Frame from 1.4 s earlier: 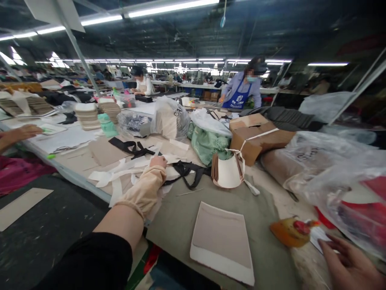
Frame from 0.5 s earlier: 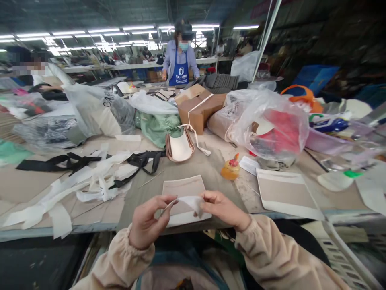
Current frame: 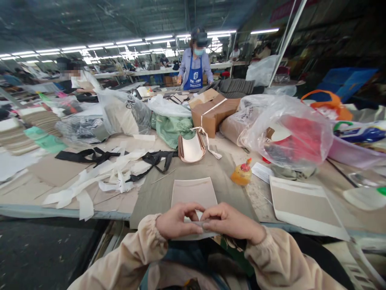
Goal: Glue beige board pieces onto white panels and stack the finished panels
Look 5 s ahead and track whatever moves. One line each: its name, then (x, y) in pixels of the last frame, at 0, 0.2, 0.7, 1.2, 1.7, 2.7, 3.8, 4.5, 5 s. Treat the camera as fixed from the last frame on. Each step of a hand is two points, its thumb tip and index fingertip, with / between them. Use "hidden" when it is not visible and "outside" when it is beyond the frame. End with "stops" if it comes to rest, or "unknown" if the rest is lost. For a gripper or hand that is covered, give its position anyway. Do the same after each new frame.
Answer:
white fabric strip: (199, 222) (198, 209) (194, 184) (195, 185) (193, 184) (193, 184) (193, 184) (189, 183) (195, 186)
left hand: (201, 231)/(204, 217) (190, 212)/(186, 213) (181, 184)/(178, 180) (181, 184)/(178, 177) (195, 208)/(189, 189) (194, 208)/(189, 188) (192, 207)/(187, 187) (175, 185)/(168, 179) (179, 188)/(180, 186)
right hand: (205, 227)/(202, 229) (207, 206)/(203, 202) (207, 183)/(208, 176) (206, 182)/(211, 175) (198, 192)/(197, 181) unknown

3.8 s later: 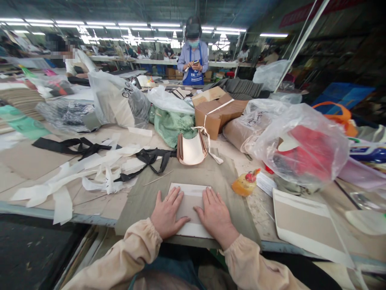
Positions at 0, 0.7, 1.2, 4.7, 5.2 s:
white fabric strip: (192, 190) (187, 189) (194, 196) (289, 200) (289, 200)
white panel with beige board attached: (190, 209) (188, 213) (198, 226) (286, 214) (286, 214)
amber glue bottle with red nozzle: (245, 184) (245, 184) (245, 184) (245, 184) (245, 171)
left hand: (188, 218)/(185, 194) (171, 191)/(164, 183) (176, 199)/(177, 195) (189, 211)/(190, 209) (188, 211)/(190, 210)
right hand: (196, 206)/(204, 191) (208, 192)/(209, 184) (218, 193)/(213, 196) (247, 191)/(259, 176) (237, 169)/(248, 165)

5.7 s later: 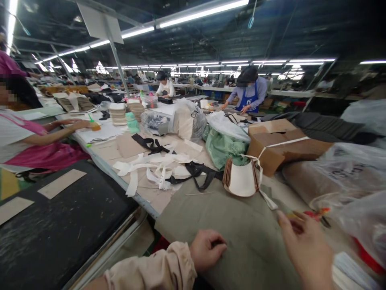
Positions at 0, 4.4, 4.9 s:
beige board piece: (62, 184) outside (218, 228)
white panel: hidden outside (239, 237)
left hand: (224, 248)/(228, 249) outside outside/(251, 267)
right hand: (282, 214)/(293, 213) outside (241, 231)/(238, 232)

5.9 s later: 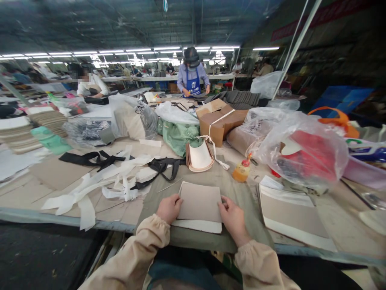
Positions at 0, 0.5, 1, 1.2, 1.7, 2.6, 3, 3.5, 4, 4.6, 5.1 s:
beige board piece: (200, 202) (197, 205) (198, 205) (199, 205) (199, 207) (205, 210) (218, 206) (220, 209) (213, 210) stops
white panel: (198, 217) (201, 220) (201, 220) (201, 220) (201, 220) (207, 223) (215, 221) (217, 223) (214, 224) stops
left hand: (182, 200)/(182, 205) (179, 202)/(177, 210) (181, 205)/(178, 211) (181, 206)/(179, 212) (181, 209)/(178, 215) (185, 209)/(182, 203) (195, 203)/(195, 200) (195, 207)/(193, 202) (194, 208)/(190, 203) (192, 238)/(189, 200) (193, 234)/(190, 203)
right hand: (220, 202)/(220, 197) (219, 202)/(218, 201) (218, 200)/(216, 199) (218, 199)/(216, 198) (218, 199)/(217, 199) (222, 204)/(223, 206) (232, 203)/(231, 202) (232, 204)/(231, 206) (228, 205)/(228, 210) stops

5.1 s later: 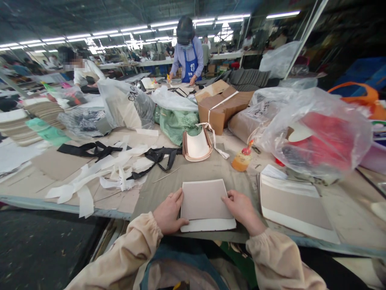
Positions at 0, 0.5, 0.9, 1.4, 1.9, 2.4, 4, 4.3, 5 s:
amber glue bottle with red nozzle: (241, 160) (241, 160) (241, 160) (241, 160) (241, 160) (241, 160) (241, 160) (243, 160) (214, 188)
left hand: (187, 224)/(185, 193) (186, 221)/(185, 193) (187, 221)/(185, 193) (187, 223)/(186, 194) (189, 221)/(188, 195) (184, 214)/(188, 195) (205, 221)/(213, 202) (212, 223)/(213, 203) (214, 225)/(212, 204)
right hand: (224, 197)/(225, 200) (224, 197)/(226, 199) (223, 196)/(227, 200) (223, 196)/(227, 200) (222, 197)/(216, 189) (201, 206)/(203, 187) (241, 171)/(260, 162) (231, 162)/(245, 156) (225, 194)/(211, 180)

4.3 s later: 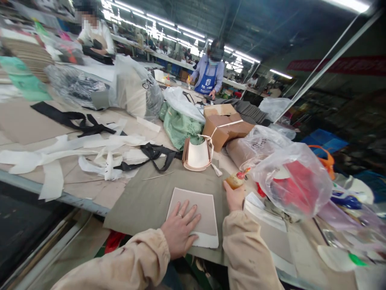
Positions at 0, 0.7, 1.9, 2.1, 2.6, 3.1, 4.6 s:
amber glue bottle with red nozzle: (235, 182) (208, 203) (235, 210) (233, 210) (203, 200) (234, 208) (231, 189)
right hand: (224, 180)/(237, 179) (216, 210)/(207, 193) (247, 215)/(233, 201) (243, 214)/(231, 201) (214, 203)/(203, 192) (244, 212)/(232, 200) unknown

